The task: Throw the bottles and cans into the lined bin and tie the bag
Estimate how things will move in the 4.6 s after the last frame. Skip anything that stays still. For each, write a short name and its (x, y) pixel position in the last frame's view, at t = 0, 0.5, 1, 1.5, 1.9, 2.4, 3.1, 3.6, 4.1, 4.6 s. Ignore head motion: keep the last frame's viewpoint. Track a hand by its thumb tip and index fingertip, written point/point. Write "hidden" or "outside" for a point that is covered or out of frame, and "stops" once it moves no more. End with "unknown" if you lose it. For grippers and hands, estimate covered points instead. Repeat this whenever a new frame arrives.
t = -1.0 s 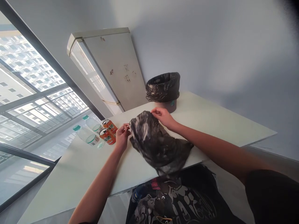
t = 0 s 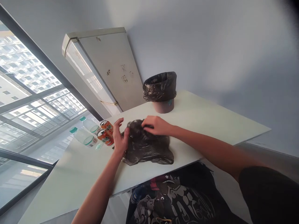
loose black plastic bag: (147, 145) (144, 133) (131, 157) (142, 159) (160, 116) (146, 140) (134, 125) (147, 139) (148, 138) (142, 139)
left hand: (131, 130)/(126, 121) (139, 138)/(139, 129) (149, 140)/(145, 141) (149, 139)/(144, 144) (152, 140)/(146, 149) (147, 141)/(155, 146) (141, 141)/(137, 137) (151, 145)/(151, 147) (149, 137)/(148, 144) (141, 132)/(145, 142)
right hand: (145, 129)/(143, 128) (160, 99)/(160, 98) (141, 139)/(141, 141) (140, 143)/(135, 139) (161, 97)/(161, 108) (148, 126)/(147, 127) (149, 129)/(141, 109) (144, 132)/(139, 131) (144, 117)/(145, 125) (142, 140)/(136, 135)

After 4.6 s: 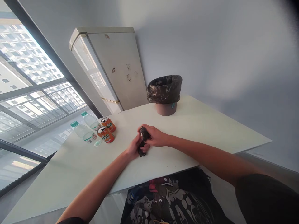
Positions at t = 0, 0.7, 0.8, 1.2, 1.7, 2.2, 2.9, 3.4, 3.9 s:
loose black plastic bag: (143, 139) (139, 137) (141, 137) (145, 135) (147, 136) (145, 135) (145, 136) (148, 134) (156, 130)
left hand: (142, 132)/(145, 143) (140, 131)/(141, 137) (142, 132)/(142, 136) (147, 138)/(145, 137) (141, 138)/(144, 140) (145, 137)/(144, 141) (144, 137)/(145, 141) (145, 136)/(143, 142) (146, 137)/(147, 140)
right hand: (144, 140)/(138, 134) (139, 147)/(134, 130) (140, 144)/(134, 131) (149, 133)/(144, 132) (148, 142)/(150, 141) (146, 137)/(147, 139) (148, 136)/(148, 137) (147, 137)/(149, 137) (160, 133)/(158, 129)

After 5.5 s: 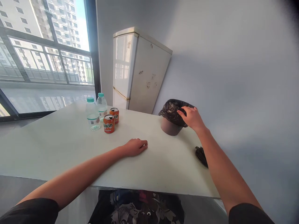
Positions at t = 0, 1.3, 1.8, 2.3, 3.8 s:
small bin with black liner: (175, 117) (156, 116) stops
left hand: (146, 147)/(145, 149) (150, 149)/(144, 152) (150, 147)/(145, 152) (151, 148)/(146, 152) (150, 141)/(145, 147)

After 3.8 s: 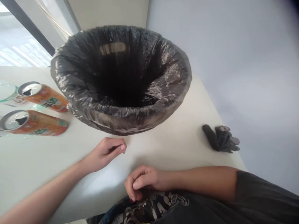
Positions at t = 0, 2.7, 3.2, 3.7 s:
left hand: (126, 146)/(120, 156) (115, 186)/(100, 178) unknown
right hand: (134, 191)/(135, 199) (126, 211)/(140, 194) (128, 177)/(143, 188) (126, 200)/(143, 188)

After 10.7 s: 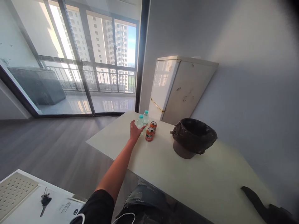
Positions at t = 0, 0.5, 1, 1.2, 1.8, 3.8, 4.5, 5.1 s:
clear plastic bottle with teal cap: (140, 123) (140, 118) (201, 184) (206, 178) (210, 124) (184, 131) (184, 131) hidden
clear plastic bottle with teal cap: (146, 118) (146, 118) (146, 118) (146, 118) (146, 118) hidden (202, 127) hidden
left hand: (144, 126)/(136, 121) (147, 122)/(140, 117) (202, 197)/(201, 169) (207, 195)/(204, 164) (136, 135)/(133, 131) stops

